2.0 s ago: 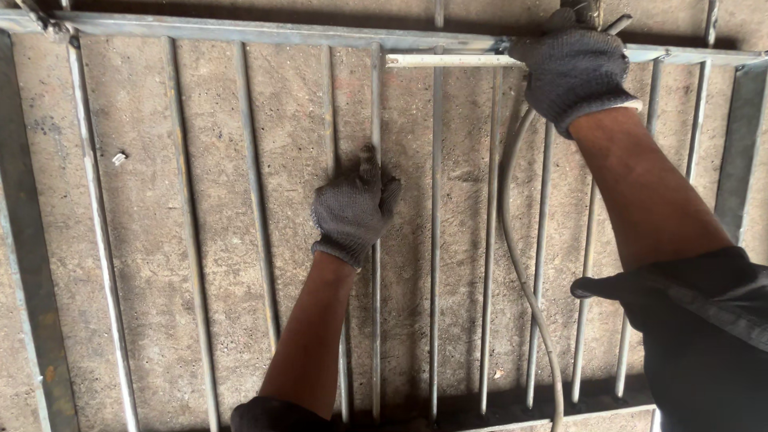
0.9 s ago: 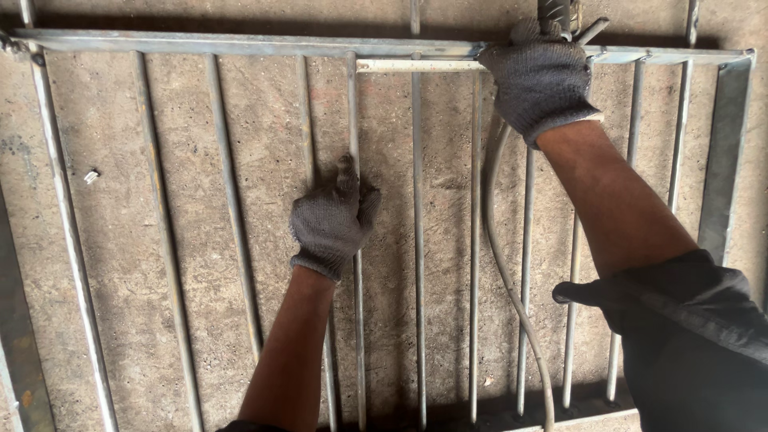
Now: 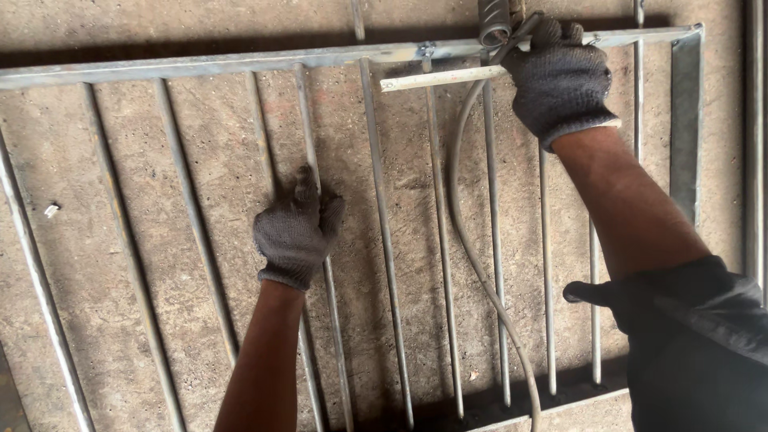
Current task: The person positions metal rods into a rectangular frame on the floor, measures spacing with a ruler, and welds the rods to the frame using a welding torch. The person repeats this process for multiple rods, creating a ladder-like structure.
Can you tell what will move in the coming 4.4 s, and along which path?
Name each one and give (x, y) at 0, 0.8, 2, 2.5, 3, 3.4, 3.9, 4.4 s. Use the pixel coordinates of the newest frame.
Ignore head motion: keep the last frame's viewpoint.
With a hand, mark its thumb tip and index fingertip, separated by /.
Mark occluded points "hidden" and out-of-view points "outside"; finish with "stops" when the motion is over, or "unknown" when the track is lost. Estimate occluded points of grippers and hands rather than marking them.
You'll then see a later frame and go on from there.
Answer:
small tape measure: (509, 70) (493, 73) (467, 74) (435, 58) (433, 68) stops
right hand: (535, 87)/(499, 48) (512, 91)/(486, 53) (486, 78)/(471, 70) (457, 69)/(434, 53) (445, 68)/(430, 61) (455, 81)/(430, 62) (442, 72)/(434, 60) (446, 77)/(432, 62)

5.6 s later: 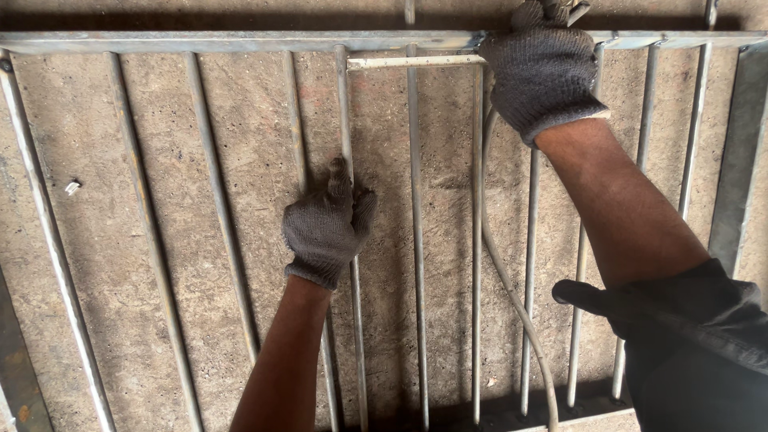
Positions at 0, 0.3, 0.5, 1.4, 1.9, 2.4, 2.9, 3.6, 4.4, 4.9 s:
small tape measure: (486, 61) (487, 60) (487, 61) (512, 112) (443, 219) stops
welding electrode holder with cable: (550, 7) (550, 7) (550, 7) (550, 7) (550, 7) outside (643, 240) (519, 305) (521, 285) (518, 295)
thin steel rod: (354, 244) (353, 243) (352, 244) (353, 249) (349, 251) (345, 251) (346, 254) (347, 259) (349, 255) (349, 252)
left hand: (368, 186)/(344, 154) (368, 186)/(345, 153) (367, 186)/(345, 153) (370, 185)/(344, 152) (364, 188)/(337, 153) (360, 179)/(328, 143) (359, 182)/(333, 147) stops
right hand: (506, 75)/(492, 51) (509, 74)/(492, 47) (508, 78)/(492, 49) (498, 131)/(487, 90) outside outside (600, 247)/(625, 194) (513, 321)/(522, 273) (513, 308)/(525, 256) (515, 304)/(523, 262)

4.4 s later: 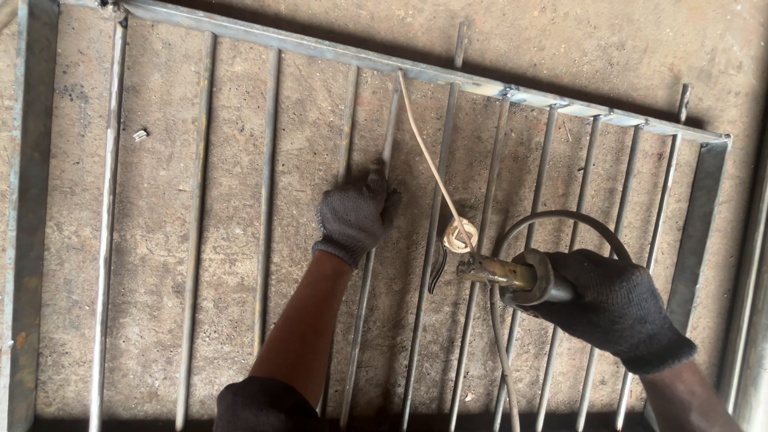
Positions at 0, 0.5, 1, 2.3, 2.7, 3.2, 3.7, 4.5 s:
left hand: (394, 192)/(377, 158) (395, 193)/(377, 158) (393, 191)/(375, 157) (394, 188)/(376, 159) (389, 187)/(371, 158) (383, 194)/(372, 174) (375, 202)/(369, 200) (392, 193)/(374, 162)
right hand: (521, 305)/(533, 263) (523, 302)/(531, 267) (541, 298)/(562, 283) (532, 311)/(534, 263) (529, 303)/(528, 258) (529, 298)/(524, 257) (524, 295)/(528, 253) (524, 309)/(531, 260)

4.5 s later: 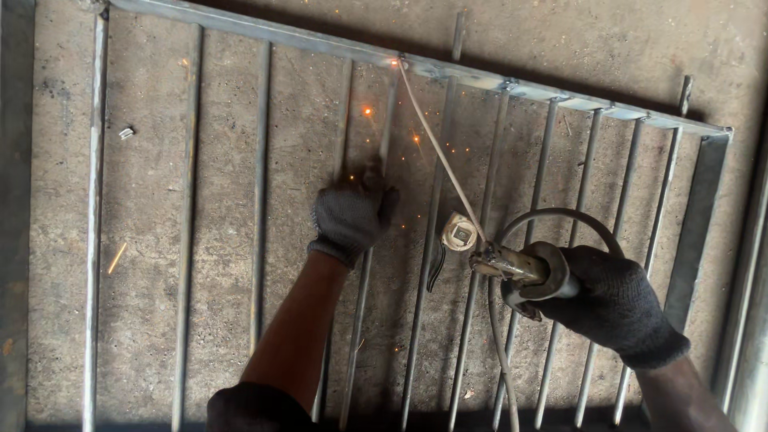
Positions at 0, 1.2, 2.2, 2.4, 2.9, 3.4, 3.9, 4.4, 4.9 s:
small tape measure: (458, 233) (458, 233) (440, 234) (459, 259) (463, 331) (455, 370) (483, 287) (495, 241) (435, 206)
welding electrode holder with cable: (541, 272) (600, 223) (565, 106) stops
thin steel rod: (367, 253) (366, 253) (351, 242) (361, 242) stops
thin steel rod with rust spots: (332, 251) (332, 251) (332, 251) (332, 251) (332, 251) (332, 251) (332, 251) (322, 243) (314, 228)
left hand: (391, 190)/(373, 157) (389, 190)/(376, 176) (380, 186)/(357, 151) (392, 240)/(363, 203) (445, 314)/(448, 273) (443, 336)/(441, 322) (352, 217)/(346, 212) (339, 174)/(323, 178) (333, 151)/(316, 135)
right hand: (526, 312)/(534, 261) (568, 235)/(588, 207) (423, 261)/(425, 225) (433, 280)/(442, 223) (442, 343)/(452, 299) (440, 354)/(437, 325) (474, 286)/(472, 252) (477, 248)/(477, 219) (424, 213)/(424, 188)

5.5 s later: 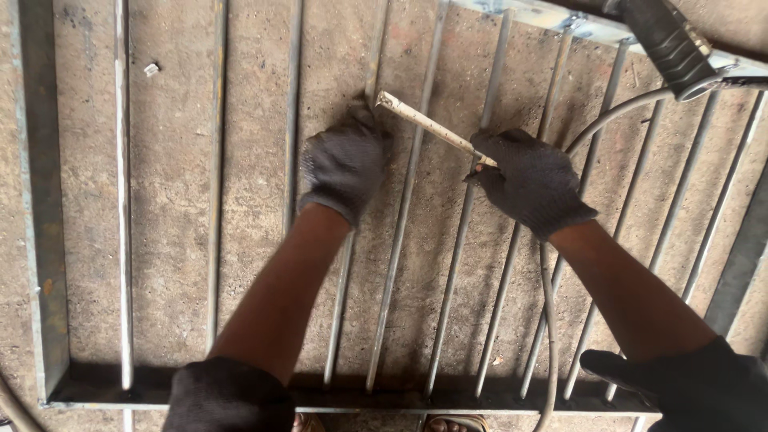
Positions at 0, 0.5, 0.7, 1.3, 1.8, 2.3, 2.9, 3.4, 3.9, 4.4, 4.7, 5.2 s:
small tape measure: (484, 162) (490, 160) (529, 103) (517, 30) (513, 31) (511, 34) (509, 36) (508, 33) (508, 35) stops
left hand: (383, 123)/(358, 116) (384, 138)/(361, 108) (383, 136)/(357, 93) (380, 142)/(362, 110) (381, 140)/(361, 116) (382, 133)/(362, 117) (380, 130)/(358, 114) (379, 134)/(361, 115) (379, 129)/(359, 113) (379, 130)/(361, 114) (377, 129)/(359, 111) (378, 131)/(357, 107)
right hand: (478, 170)/(474, 143) (478, 168)/(478, 142) (513, 117)/(520, 96) (530, 48)/(518, 25) (523, 51)/(515, 27) (520, 53)/(514, 34) (519, 55)/(513, 36) (521, 51)/(512, 24) (516, 54)/(504, 31) (512, 57)/(502, 31) stops

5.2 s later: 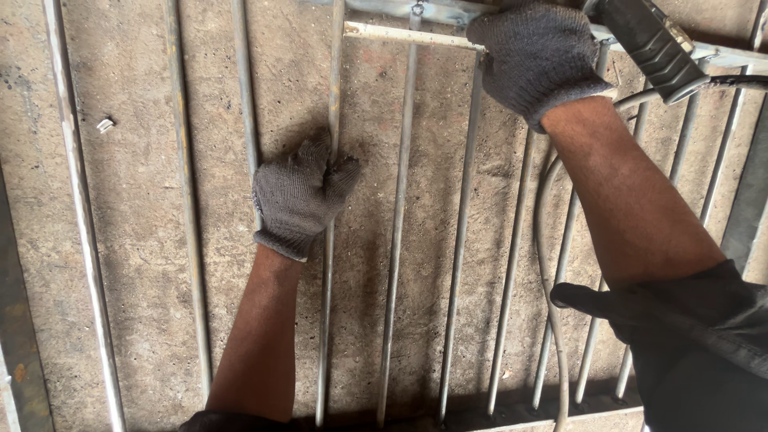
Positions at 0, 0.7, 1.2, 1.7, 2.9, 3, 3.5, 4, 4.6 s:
left hand: (357, 160)/(331, 136) (357, 161)/(332, 137) (354, 159)/(333, 143) (352, 158)/(330, 143) (352, 162)/(329, 145) (352, 161)/(330, 142) (349, 157)/(329, 152) (351, 161)/(329, 145) (351, 159)/(330, 141)

